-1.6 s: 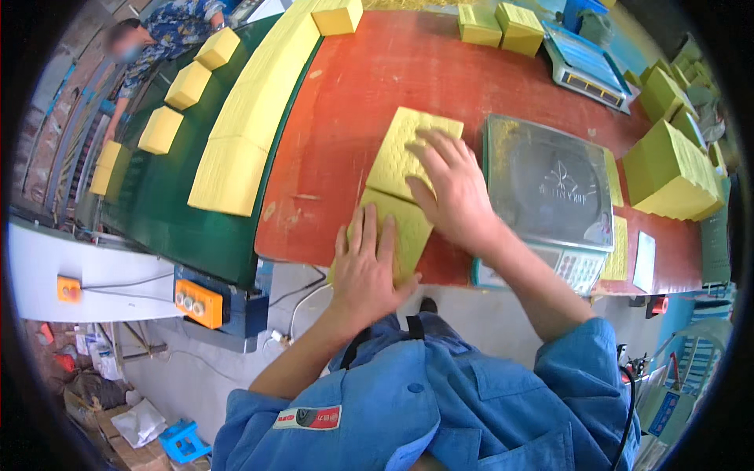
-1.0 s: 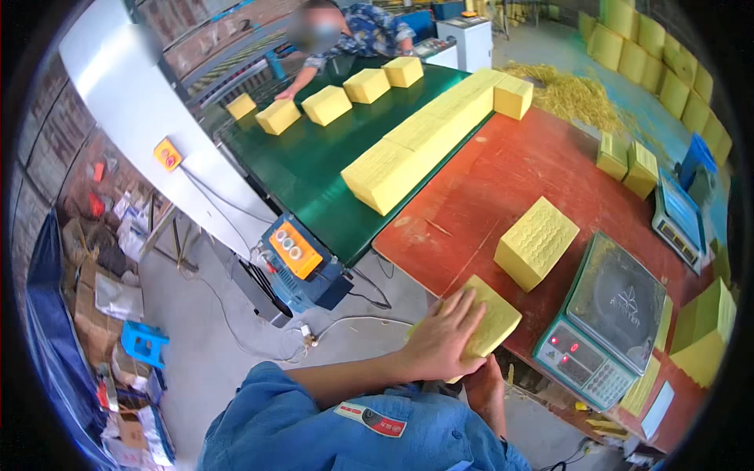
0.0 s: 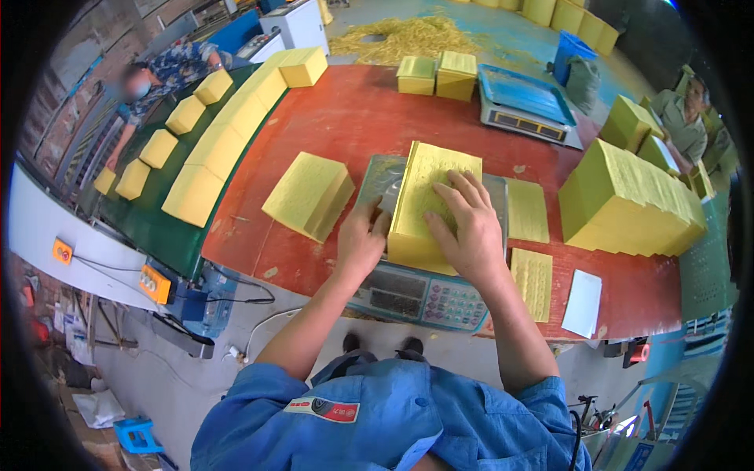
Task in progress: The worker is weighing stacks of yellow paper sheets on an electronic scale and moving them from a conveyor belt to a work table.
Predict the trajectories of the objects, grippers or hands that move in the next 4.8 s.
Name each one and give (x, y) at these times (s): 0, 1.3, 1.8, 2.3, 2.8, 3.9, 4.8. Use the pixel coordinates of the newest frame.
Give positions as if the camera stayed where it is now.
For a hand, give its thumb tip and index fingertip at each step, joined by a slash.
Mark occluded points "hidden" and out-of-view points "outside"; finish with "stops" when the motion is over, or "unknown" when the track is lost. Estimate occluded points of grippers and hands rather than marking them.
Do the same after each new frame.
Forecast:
stack of yellow paper: (436, 210) (451, 211) stops
stack of yellow paper: (309, 197) (295, 215) (258, 269) (254, 279) (244, 280) (437, 167) (438, 169)
left hand: (380, 214)/(384, 207) (271, 221)/(285, 219) (245, 304)/(272, 303) (219, 298)/(244, 284) (204, 289)/(227, 275) (405, 115)/(428, 128) (391, 116)/(424, 131)
right hand: (436, 216)/(444, 188) (301, 200)/(314, 185) (284, 272)/(301, 240) (283, 301)/(301, 283) (295, 290)/(314, 262) (491, 169)/(478, 164) (496, 182)/(485, 175)

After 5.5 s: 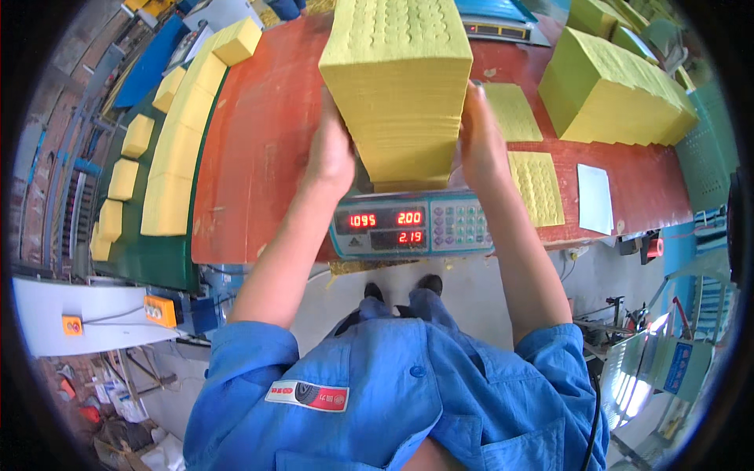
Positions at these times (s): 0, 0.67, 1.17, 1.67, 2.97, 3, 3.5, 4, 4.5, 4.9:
stack of yellow paper: (406, 159) (407, 142) stops
thin bunch of yellow sheets: (537, 188) (537, 188) (537, 188) (537, 188) (540, 199) (537, 202) (576, 175) (390, 6) (400, 21) (398, 21)
left hand: (336, 92)/(360, 88) (308, 234)/(327, 225) (303, 228)/(325, 223) (406, 231)/(427, 235) (534, 240)/(535, 238) (534, 246)/(535, 243) (532, 202)/(536, 211) (339, 3)/(333, 23) (347, 23)/(341, 42) (345, 27)/(339, 51)
right hand: (477, 90)/(456, 80) (501, 245)/(473, 231) (479, 261)/(454, 248) (493, 247)/(472, 239) (561, 224)/(552, 222) (555, 224)/(548, 223) (604, 230)/(600, 223) (452, 4)/outside (457, 31)/(455, 10) (460, 33)/(458, 15)

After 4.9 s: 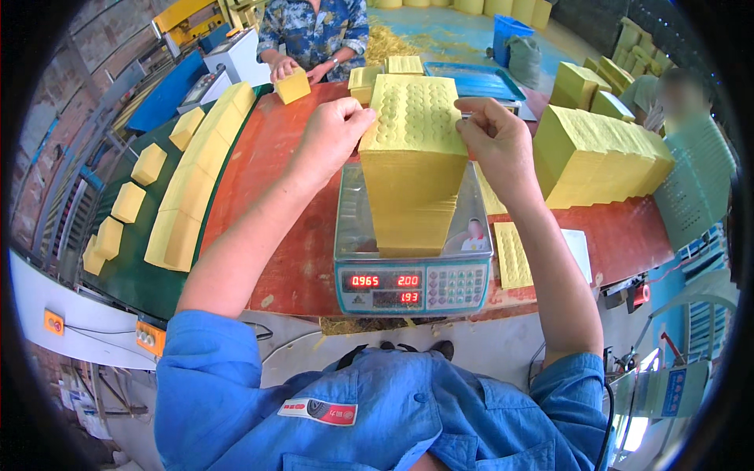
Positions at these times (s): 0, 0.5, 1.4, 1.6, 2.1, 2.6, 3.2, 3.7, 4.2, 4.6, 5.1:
stack of yellow paper: (410, 230) (410, 230) (410, 230) (410, 230) (410, 230) (418, 237) (458, 237) (608, 260) (641, 238) (678, 229) (663, 228)
stack of yellow paper: (412, 168) (412, 168) (412, 168) (412, 168) (412, 168) (398, 170) (438, 180) (598, 223) (639, 205) (681, 208) (669, 206)
thin bunch of yellow sheets: (415, 113) (410, 109) (421, 123) (421, 123) (421, 123) (392, 139) (427, 156) (594, 210) (640, 192) (685, 202) (671, 196)
left hand: (373, 113)/(366, 133) (367, 115)/(354, 132) (320, 160)/(315, 189) (319, 161)/(314, 191) (360, 86)/(367, 97) (377, 130)/(384, 142) (412, 144)/(419, 159) (594, 202)/(579, 207) (640, 195)/(627, 200) (663, 208)/(676, 178) (655, 217)/(676, 205)
right hand: (462, 128)/(461, 111) (454, 143)/(459, 121) (486, 182)/(475, 171) (487, 187)/(474, 177) (477, 155)/(468, 146) (446, 172)/(431, 171) (451, 271)/(432, 266) (595, 275)/(582, 263) (643, 232)/(634, 233) (630, 270)/(634, 260) (630, 231)/(637, 220)

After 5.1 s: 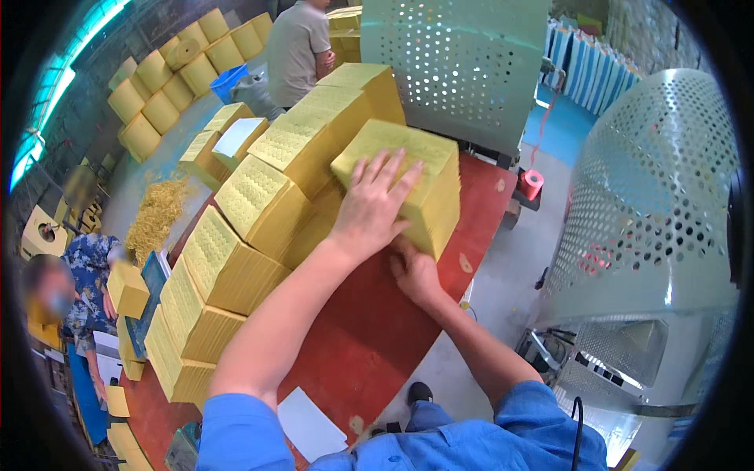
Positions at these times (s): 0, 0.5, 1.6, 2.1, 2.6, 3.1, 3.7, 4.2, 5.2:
stack of yellow paper: (429, 226) (446, 156) hidden hidden hidden hidden (421, 152) stops
stack of yellow paper: (406, 183) (431, 113) hidden hidden hidden hidden (402, 132) stops
thin bunch of yellow sheets: (397, 159) (425, 94) hidden hidden hidden hidden hidden hidden hidden
left hand: (404, 221)/(420, 163) (433, 135)/(444, 90) outside unknown
right hand: (396, 262)/(392, 236) (413, 184)/(417, 159) outside unknown

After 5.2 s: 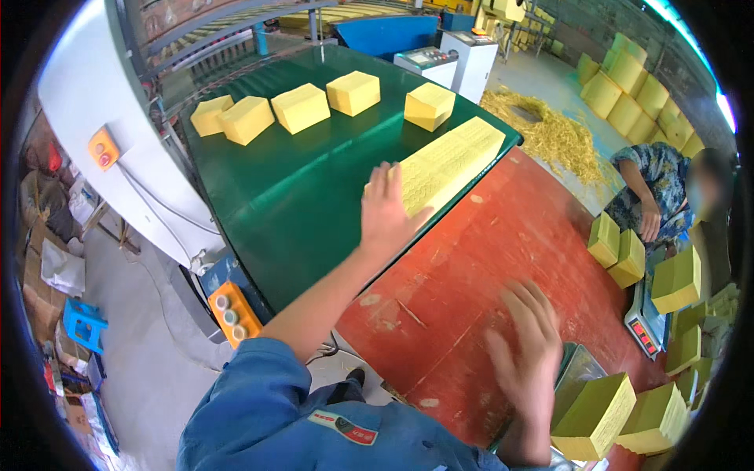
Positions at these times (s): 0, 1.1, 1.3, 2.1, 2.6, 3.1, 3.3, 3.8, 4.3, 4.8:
stack of yellow paper: (412, 188) (477, 379) (471, 391) (427, 410) (627, 424) (634, 408) (633, 409) (632, 407) (638, 382) (638, 398)
left hand: (427, 208)/(394, 165) (518, 339)/(527, 314) (452, 337)/(446, 309) (388, 411)/(400, 399) (617, 427)/(620, 411) (656, 396)/(636, 388) (650, 399)/(632, 392) (636, 378)/(618, 375) (618, 369)/(618, 367) (515, 441)/(522, 434)
right hand: (495, 336)/(511, 293) (497, 390)/(520, 368) (485, 408)/(513, 388) (464, 438)/(471, 415) (632, 448)/(632, 425) (635, 419)/(631, 406) (633, 418)/(629, 407) (626, 426)/(624, 410) (637, 399)/(624, 385) outside

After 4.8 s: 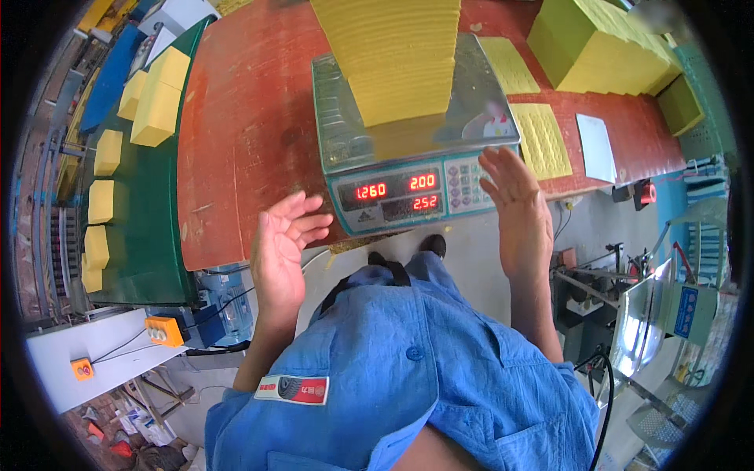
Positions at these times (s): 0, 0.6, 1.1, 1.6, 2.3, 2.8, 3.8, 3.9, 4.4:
thin bunch of yellow sheets: (541, 140) (541, 140) (541, 140) (541, 140) (543, 140) (575, 173) outside outside outside
left hand: (258, 216)/(304, 193) (275, 214)/(317, 208) (330, 196)/(358, 194) (555, 189)/(559, 179) (548, 180)/(551, 175) (558, 187)/(545, 173) outside outside outside/(303, 8)
right hand: (536, 188)/(507, 151) (519, 218)/(496, 185) (512, 204)/(488, 178) (612, 192)/(601, 185) (590, 189)/(581, 186) (584, 202)/(580, 195) outside outside outside

